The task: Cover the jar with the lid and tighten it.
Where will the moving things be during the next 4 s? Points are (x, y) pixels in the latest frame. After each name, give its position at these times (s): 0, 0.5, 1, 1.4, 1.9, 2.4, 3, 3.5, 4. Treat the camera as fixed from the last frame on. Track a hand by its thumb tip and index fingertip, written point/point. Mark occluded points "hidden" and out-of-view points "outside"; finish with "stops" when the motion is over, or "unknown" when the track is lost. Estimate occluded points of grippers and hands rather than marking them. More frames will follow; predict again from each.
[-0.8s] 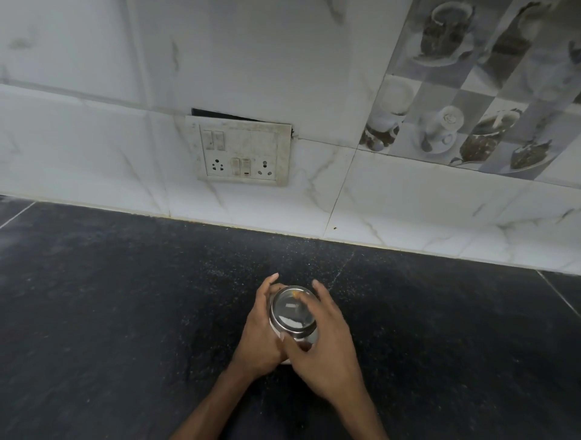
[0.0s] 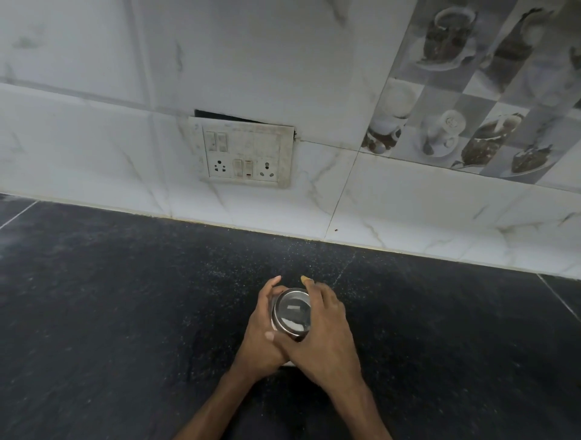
round steel lid: (294, 311) (294, 310) (293, 311) (294, 312) (293, 310) (293, 311) (293, 308) (296, 287) (299, 244)
small jar: (291, 341) (292, 340) (290, 341) (292, 341) (291, 340) (292, 342) (290, 340) (293, 313) (294, 267)
left hand: (310, 335)/(282, 278) (312, 337)/(283, 278) (312, 337)/(283, 279) (314, 339)/(285, 280) (308, 332)/(284, 277) (312, 344)/(287, 281) (307, 342)/(291, 283) (306, 308)/(293, 273) (310, 265)/(299, 235)
right hand: (268, 327)/(303, 273) (271, 324)/(309, 276) (279, 334)/(301, 278) (282, 326)/(310, 266) (279, 331)/(294, 277) (278, 330)/(287, 273) (273, 323)/(289, 276) (275, 295)/(307, 264) (282, 248)/(305, 230)

